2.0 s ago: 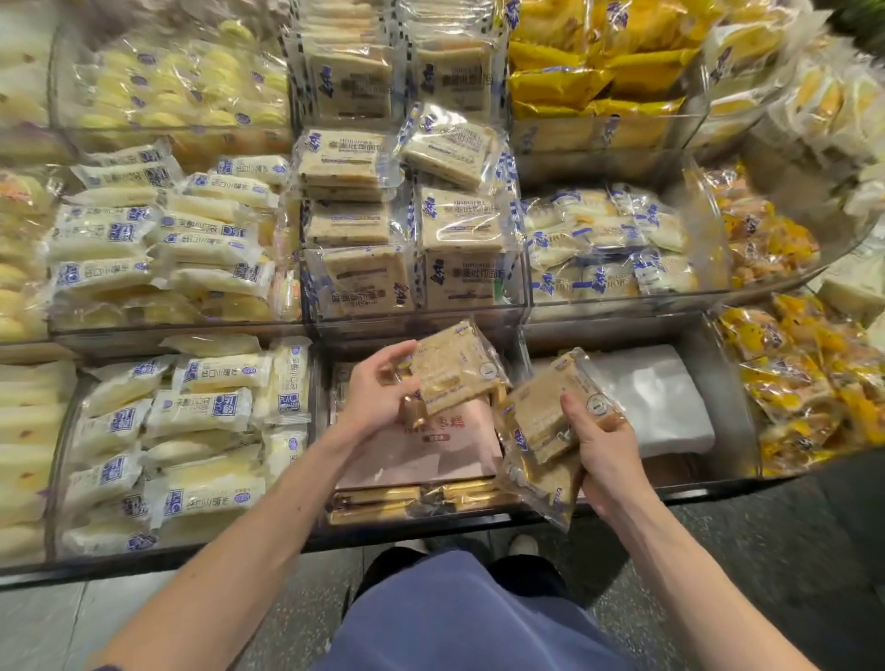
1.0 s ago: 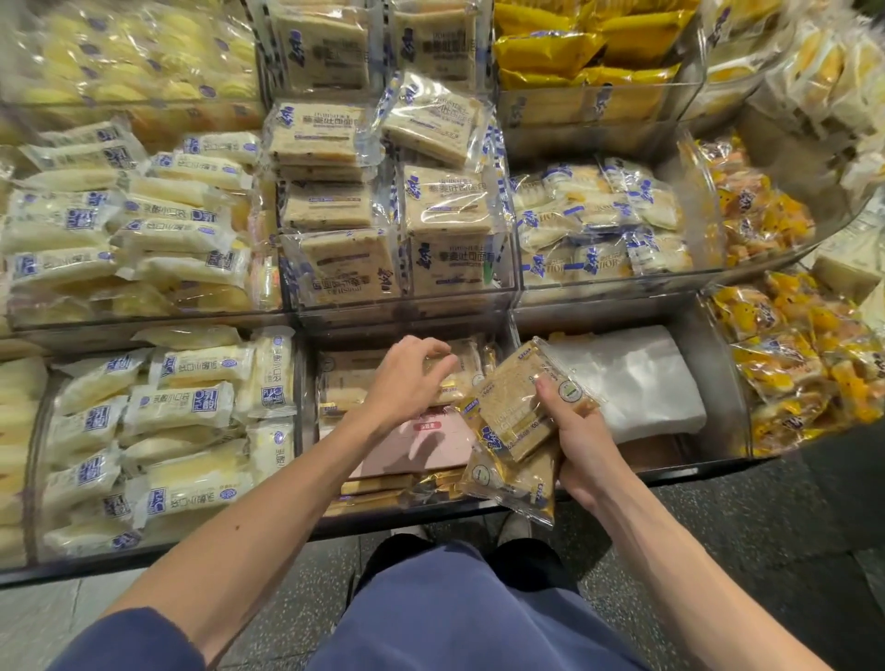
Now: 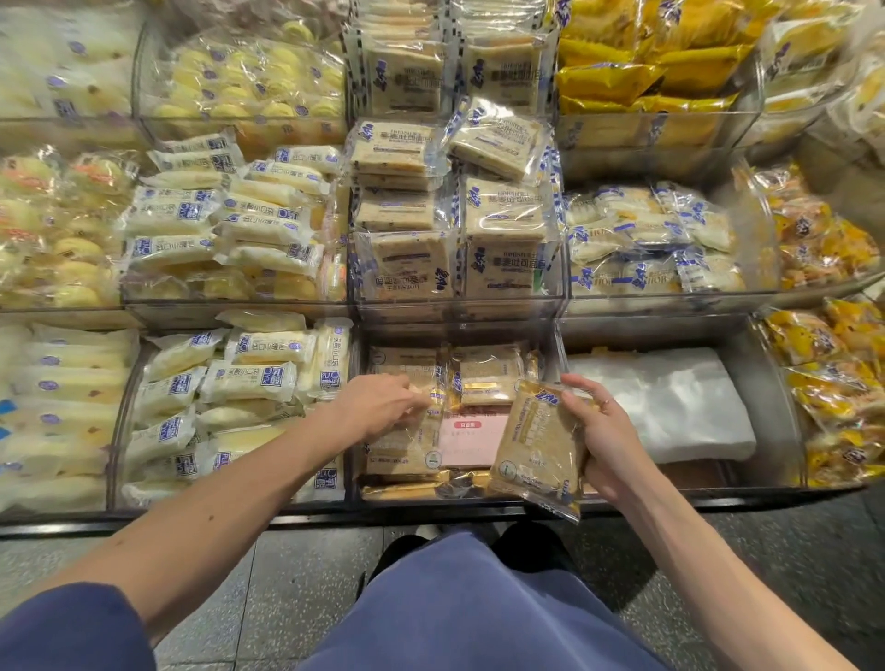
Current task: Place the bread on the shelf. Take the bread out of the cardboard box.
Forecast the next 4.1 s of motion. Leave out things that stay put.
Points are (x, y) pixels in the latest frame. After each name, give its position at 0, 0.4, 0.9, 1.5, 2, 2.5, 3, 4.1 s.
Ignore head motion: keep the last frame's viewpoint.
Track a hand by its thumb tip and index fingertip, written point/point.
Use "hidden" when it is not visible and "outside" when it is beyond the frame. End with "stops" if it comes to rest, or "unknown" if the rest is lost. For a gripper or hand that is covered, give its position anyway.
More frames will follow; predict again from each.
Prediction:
brown toast packet: (539, 448) (535, 450) (508, 471) (487, 429) (493, 434) (494, 445) (504, 448) (504, 448)
left hand: (409, 413)/(425, 401) (401, 413)/(423, 389) (504, 424)/(509, 398) (444, 403)/(452, 405) (473, 437)/(475, 395) (477, 446)/(485, 403) (597, 465)/(561, 457) outside
right hand: (559, 395)/(554, 379) (554, 397)/(547, 394) (474, 454)/(494, 398) (525, 423)/(527, 399) (527, 433)/(532, 406) (526, 447)/(526, 434) (669, 535)/(677, 541) outside

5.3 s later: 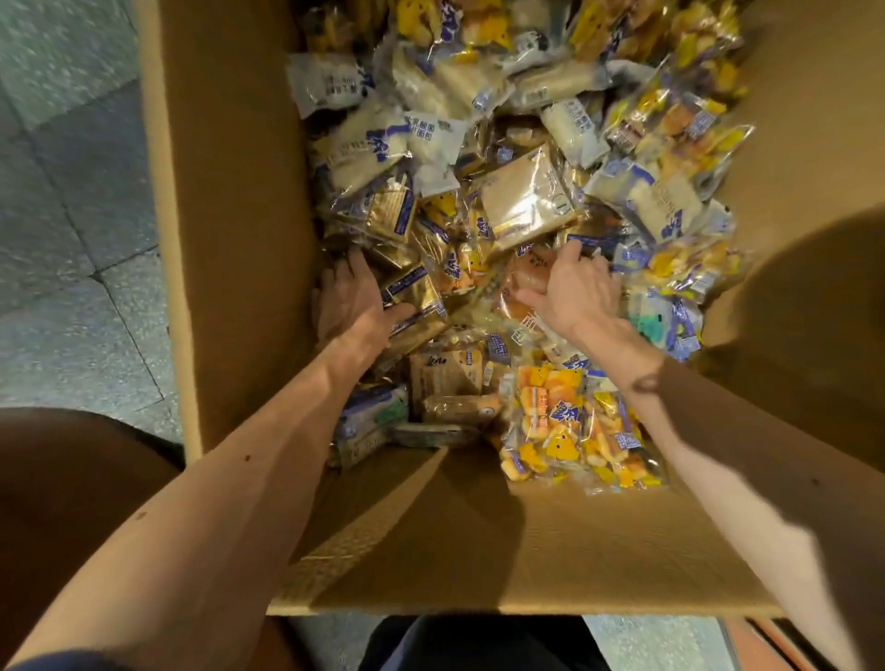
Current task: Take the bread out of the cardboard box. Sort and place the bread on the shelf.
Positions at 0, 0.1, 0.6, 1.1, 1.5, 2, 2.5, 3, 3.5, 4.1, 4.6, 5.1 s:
brown toast packet: (409, 304) (411, 305) (417, 315) (398, 330) (359, 481) hidden hidden hidden outside outside outside outside
round bun packet: hidden hidden hidden (362, 275) (302, 363) hidden hidden hidden hidden outside outside outside
round bun packet: (526, 284) (519, 289) (514, 301) (565, 304) (560, 381) outside hidden hidden hidden outside outside outside
small white bread packet: hidden hidden hidden hidden (633, 467) outside outside outside outside outside outside outside
left hand: (411, 307)/(351, 248) (416, 308)/(346, 246) (443, 323)/(382, 291) (399, 331)/(374, 308) (377, 457)/(305, 442) unknown
right hand: (517, 292)/(571, 253) (515, 295)/(574, 254) (505, 334)/(544, 301) (553, 311)/(588, 295) (535, 366)/(614, 316) outside unknown

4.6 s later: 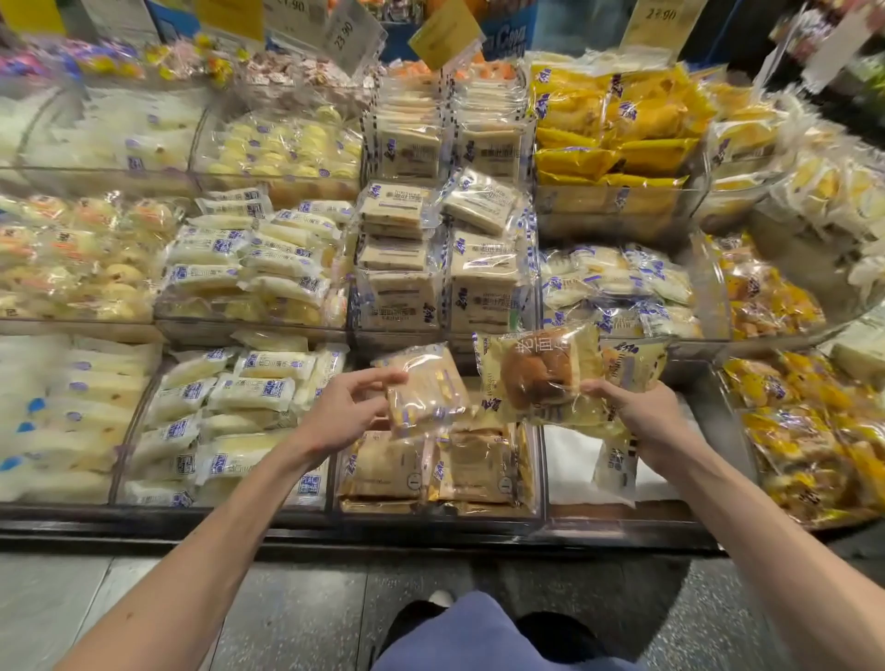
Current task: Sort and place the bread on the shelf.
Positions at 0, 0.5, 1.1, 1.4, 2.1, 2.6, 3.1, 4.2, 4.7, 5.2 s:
brown toast packet: (425, 390) (391, 385) (403, 396) stops
round bun packet: (539, 374) (529, 377) (529, 386) (544, 390) (654, 384) (596, 419) (592, 422) (582, 414) stops
round bun packet: (622, 376) (613, 381) (615, 393) (630, 398) (737, 415) (756, 421) (747, 425) (675, 417) (656, 422) (660, 409)
small white bread packet: (617, 462) (606, 470) (605, 481) (621, 490) (758, 505) (822, 503) (821, 503) (810, 446) (780, 446) outside
left hand: (389, 405)/(410, 383) (378, 382)/(386, 355) (402, 393)/(401, 376) (421, 390)/(420, 367) (636, 377)/(589, 365) (600, 408)/(592, 384) (577, 414)/(595, 376) (700, 403)/(644, 366) (656, 405)/(635, 374) outside
right hand: (578, 382)/(594, 375) (567, 385)/(581, 377) (572, 397)/(584, 389) (587, 403)/(600, 393) (733, 406)/(722, 406) (773, 419)/(769, 410) (772, 423)/(762, 415) (784, 391)/(783, 380) (767, 391)/(773, 384) outside

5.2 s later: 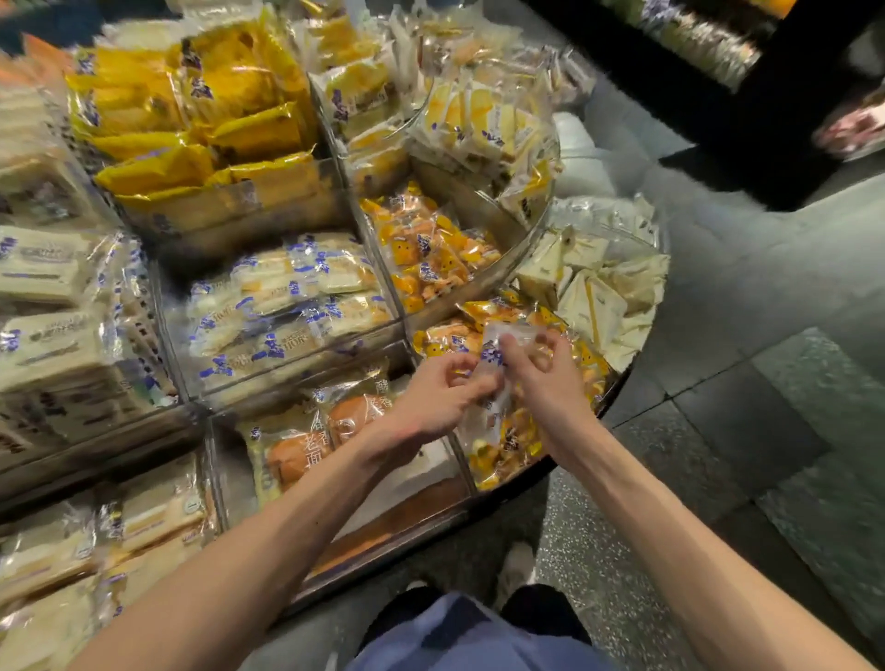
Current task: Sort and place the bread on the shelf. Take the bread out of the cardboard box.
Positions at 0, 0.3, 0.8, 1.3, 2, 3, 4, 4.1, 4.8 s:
small white bread packet: (495, 362) (608, 289) (762, 246) (697, 195) (644, 188) (702, 164) hidden hidden hidden
left hand: (499, 373)/(494, 377) (613, 291)/(611, 299) (756, 234)/(759, 217) (691, 193)/(695, 183) (640, 186)/(633, 190) (689, 157)/(691, 176) outside outside outside
right hand: (501, 334)/(517, 333) (613, 311)/(605, 306) (775, 246)/(766, 237) (699, 190)/(707, 172) (633, 176)/(631, 178) (693, 150)/(687, 143) outside outside outside

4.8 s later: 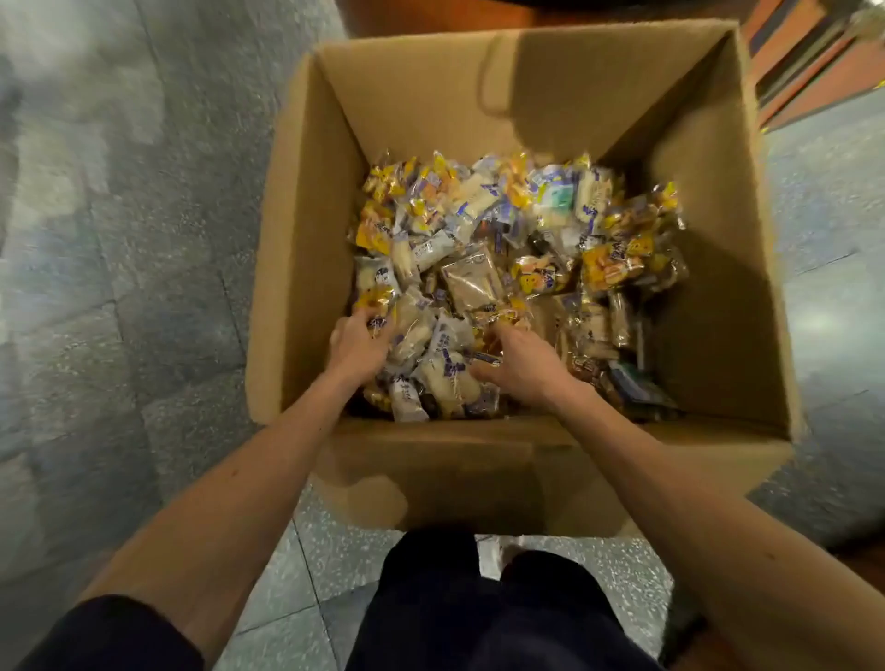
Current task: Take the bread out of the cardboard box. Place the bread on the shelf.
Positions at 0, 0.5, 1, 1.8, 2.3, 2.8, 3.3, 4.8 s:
yellow mini bread bag: (373, 304) (382, 311) (400, 328) (434, 334) (490, 329) outside hidden hidden
small white bread packet: hidden hidden (436, 333) (467, 310) (546, 292) outside hidden hidden
small white bread packet: hidden hidden hidden hidden (597, 294) outside hidden hidden
blue-striped Horsh bread packet: (445, 374) (439, 360) (460, 358) (492, 346) (553, 380) outside hidden hidden
left hand: (398, 319)/(380, 310) (407, 332)/(350, 294) (418, 339)/(394, 315) (459, 337)/(451, 309) (524, 356)/(541, 298) outside unknown
right hand: (470, 367)/(482, 338) (434, 385)/(451, 311) (453, 373)/(469, 342) (481, 333)/(491, 319) (545, 341)/(556, 314) outside unknown

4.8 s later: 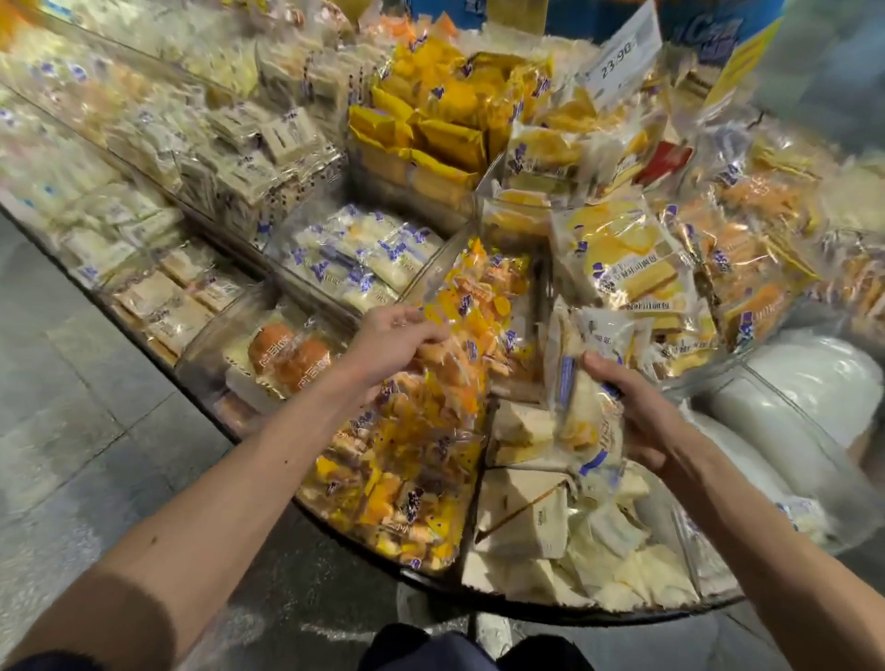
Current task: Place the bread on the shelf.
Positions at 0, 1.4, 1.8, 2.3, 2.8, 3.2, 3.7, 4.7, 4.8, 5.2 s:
small white bread packet: (561, 362) (535, 348) (527, 394) (812, 529) (802, 471) (777, 477) (774, 493) outside stops
small white bread packet: (608, 332) (593, 321) (624, 388) outside outside outside outside outside outside (826, 448)
blue-striped Horsh bread packet: (592, 415) (547, 405) (575, 478) outside outside outside outside outside outside outside
left hand: (446, 333)/(438, 325) (524, 262)/(530, 298) (539, 361)/(547, 361) (835, 460)/(822, 521) (806, 504)/(816, 456) (797, 497)/(805, 461) (793, 505)/(783, 473) outside outside (819, 466)/(828, 438)
right hand: (576, 353)/(550, 374) (534, 341)/(550, 340) (559, 422)/(576, 398) outside/(834, 561) outside outside outside outside outside outside

